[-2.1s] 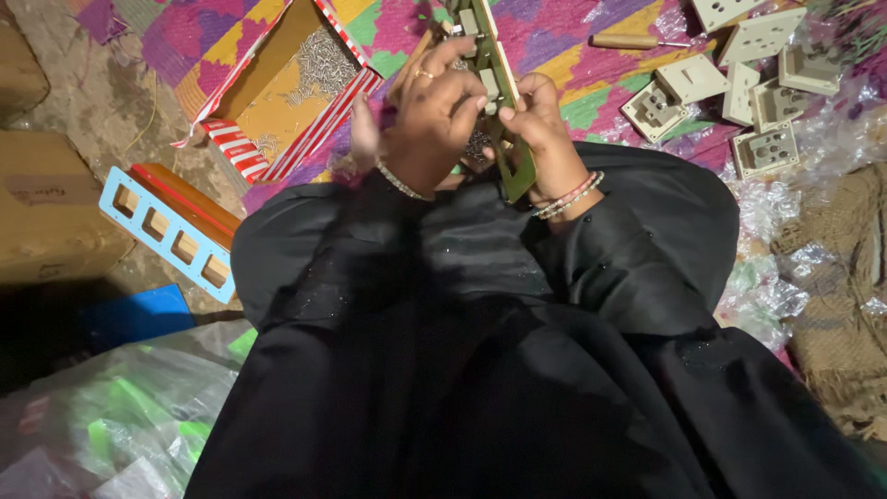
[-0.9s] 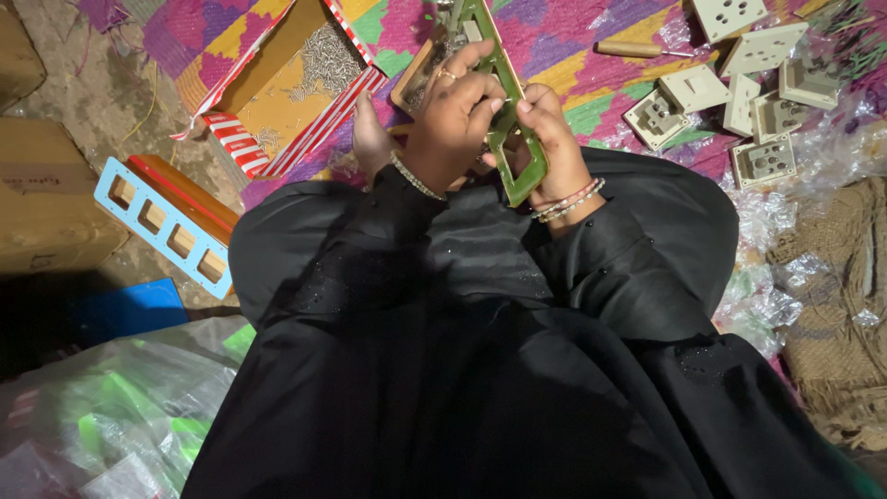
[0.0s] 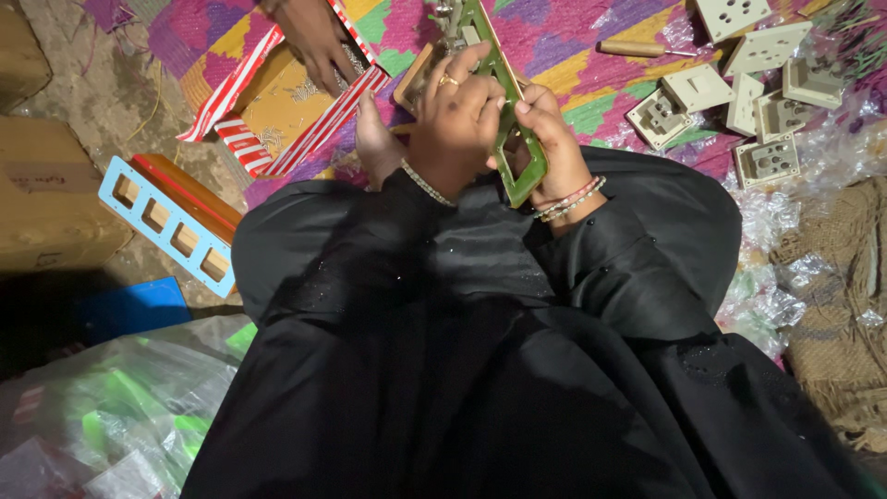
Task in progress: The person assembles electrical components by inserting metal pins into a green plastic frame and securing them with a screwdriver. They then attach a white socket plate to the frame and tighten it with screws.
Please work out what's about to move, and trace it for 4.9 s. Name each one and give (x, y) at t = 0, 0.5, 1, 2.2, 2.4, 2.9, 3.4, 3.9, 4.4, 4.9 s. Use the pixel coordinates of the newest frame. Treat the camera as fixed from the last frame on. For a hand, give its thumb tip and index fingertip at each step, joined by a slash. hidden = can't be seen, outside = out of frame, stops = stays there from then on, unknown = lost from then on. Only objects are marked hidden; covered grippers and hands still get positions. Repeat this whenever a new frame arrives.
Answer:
green plastic switch frame with white sockets: (499, 89) (500, 89) (500, 90) (503, 88) (502, 88) (504, 82) (533, 77) (536, 80) (535, 83) (507, 91)
left hand: (494, 102)/(492, 95) (497, 110)/(499, 102) (492, 114)/(500, 108) (487, 122)/(506, 118) (486, 115)/(507, 95) (465, 97)/(477, 70) (466, 134)/(467, 130) (445, 86)/(446, 83) (451, 108)/(452, 105) (441, 130)/(438, 137)
right hand: (526, 103)/(518, 103) (526, 102)/(518, 102) (526, 101)/(519, 102) (533, 100)/(527, 99) (531, 99)/(523, 99) (539, 98)/(529, 95) (579, 88)/(554, 38) (581, 92)/(552, 56) (577, 93)/(553, 41) (559, 100)/(523, 90)

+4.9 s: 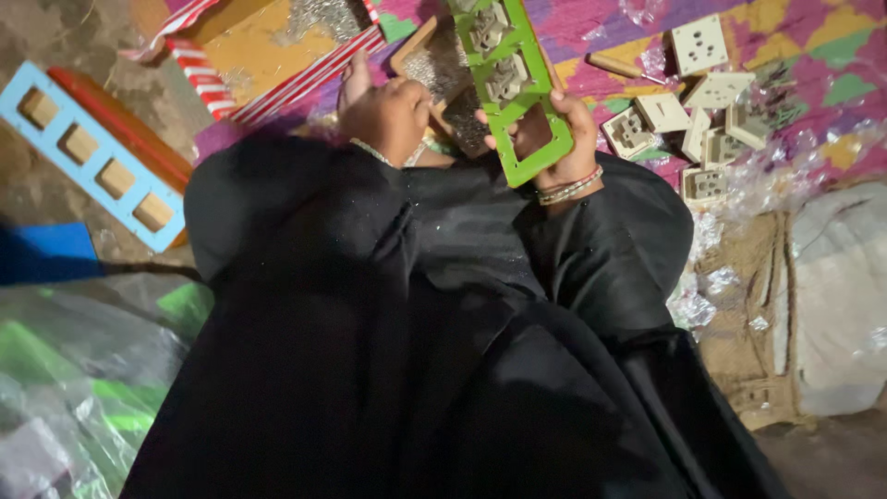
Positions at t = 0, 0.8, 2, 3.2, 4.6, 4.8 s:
green plastic switch frame with white sockets: (507, 73) (423, 178) (470, 175) (502, 117) stops
left hand: (421, 98)/(416, 104) (412, 174)/(408, 172) (458, 186)/(457, 180) (498, 140)/(493, 138) stops
right hand: (557, 95)/(519, 76) (499, 217)/(444, 180) (540, 241)/(493, 188) (569, 159)/(517, 129) stops

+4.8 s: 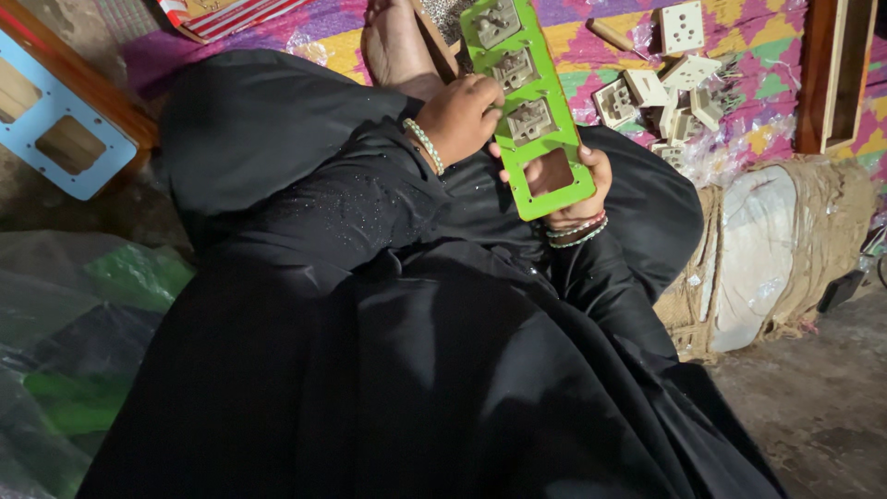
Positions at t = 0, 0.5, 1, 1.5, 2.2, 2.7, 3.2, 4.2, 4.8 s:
green plastic switch frame with white sockets: (524, 97) (521, 98) (519, 99) (520, 99) (517, 101) (516, 110) (531, 77) (525, 83) (570, 80)
left hand: (496, 111)/(494, 102) (495, 114)/(494, 103) (488, 105)/(494, 99) (495, 119)/(492, 105) (492, 118)/(493, 109) (483, 102)/(485, 96) (495, 71)/(506, 84) (508, 139)/(518, 132) (480, 172)/(478, 157)
right hand: (585, 148)/(534, 106) (583, 148)/(532, 109) (580, 149)/(529, 111) (581, 150)/(528, 112) (577, 153)/(526, 113) (568, 163)/(529, 115) (521, 200)/(553, 124) (510, 191)/(605, 137) (559, 178)/(635, 124)

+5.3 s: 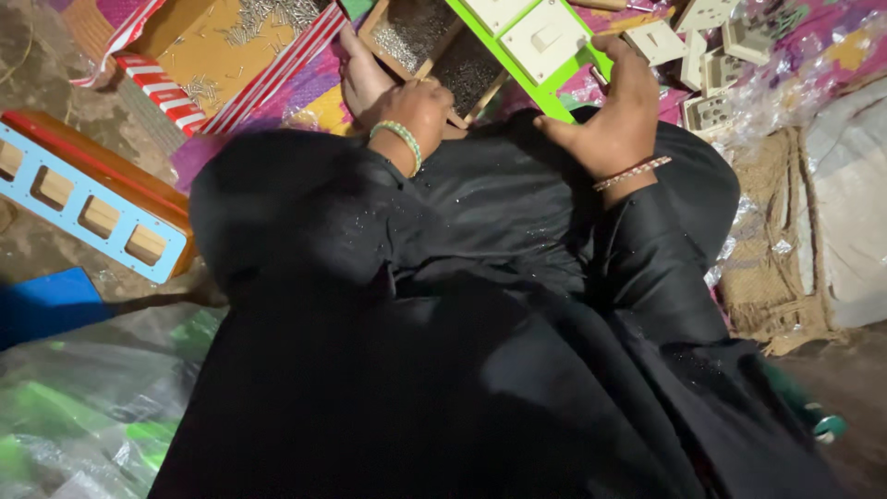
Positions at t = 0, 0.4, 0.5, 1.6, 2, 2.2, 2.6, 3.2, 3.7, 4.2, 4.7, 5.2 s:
green plastic switch frame with white sockets: (527, 28) (533, 27) (530, 30) (517, 30) (510, 30) (506, 29) (504, 30) (485, 35) (473, 57) (475, 54) (477, 52) (488, 44)
left hand: (441, 107)/(444, 107) (453, 130)/(438, 105) (439, 103)/(436, 99) (475, 131)/(448, 125) (470, 133)/(442, 125) (469, 133)/(444, 124) (462, 131)/(443, 118) (325, 28)/(299, 14) unknown
right hand: (548, 119)/(600, 49) (544, 116)/(597, 52) (543, 118)/(595, 56) (537, 119)/(586, 63) (530, 117)/(581, 59) (530, 119)/(580, 62) (527, 118)/(577, 61) (521, 126)/(564, 65) (519, 140)/(549, 74) (521, 138)/(551, 74) (517, 139)/(550, 89) (520, 135)/(552, 98)

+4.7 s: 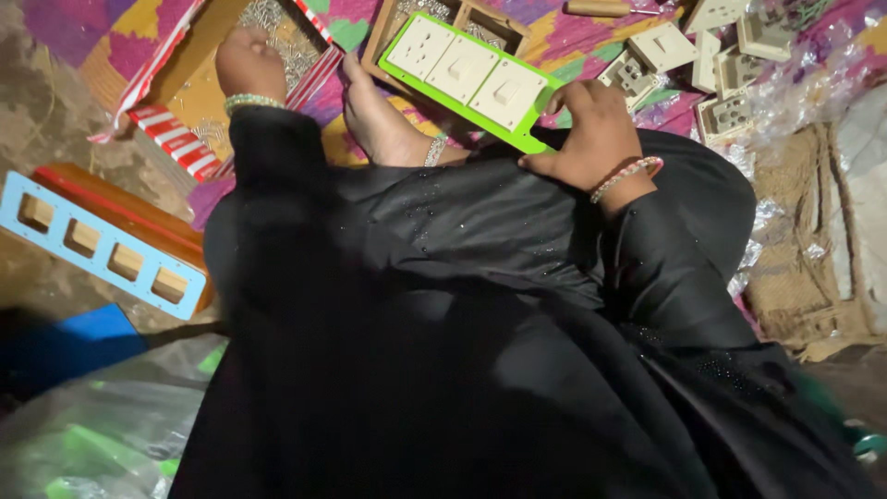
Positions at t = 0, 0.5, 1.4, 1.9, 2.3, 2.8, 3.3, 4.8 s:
green plastic switch frame with white sockets: (481, 83) (489, 76) (488, 71) (482, 73) (471, 62) (581, 34) (570, 41) (555, 53)
left hand: (265, 46)/(262, 34) (453, 52)/(448, 47) (521, 97)/(531, 72) (461, 120)/(458, 107) (442, 106)/(440, 100) (478, 123)/(473, 121) (459, 100)/(460, 90) (408, 51)/(405, 49)
right hand: (530, 161)/(558, 109) (532, 157)/(560, 117) (530, 157)/(562, 101) (519, 159)/(542, 79) (545, 135)/(545, 78) (620, 71)/(580, 60) (636, 61)/(546, 73) (608, 67)/(532, 102)

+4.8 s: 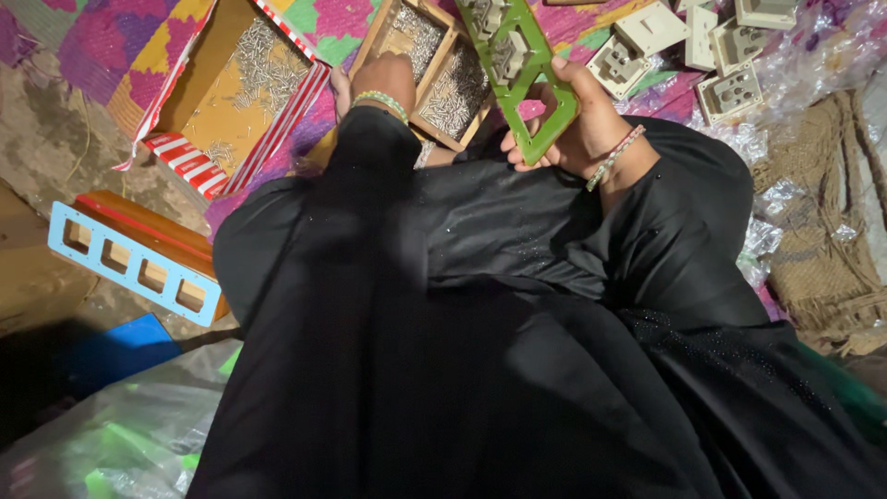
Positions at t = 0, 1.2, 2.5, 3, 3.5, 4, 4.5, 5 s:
left hand: (401, 73)/(400, 72) (478, 95)/(475, 93) (503, 111)/(507, 95) (497, 90)/(494, 87) (491, 91)/(487, 82) stops
right hand: (563, 58)/(504, 103) (559, 60)/(504, 98) (575, 52)/(511, 85) (573, 54)/(503, 86) stops

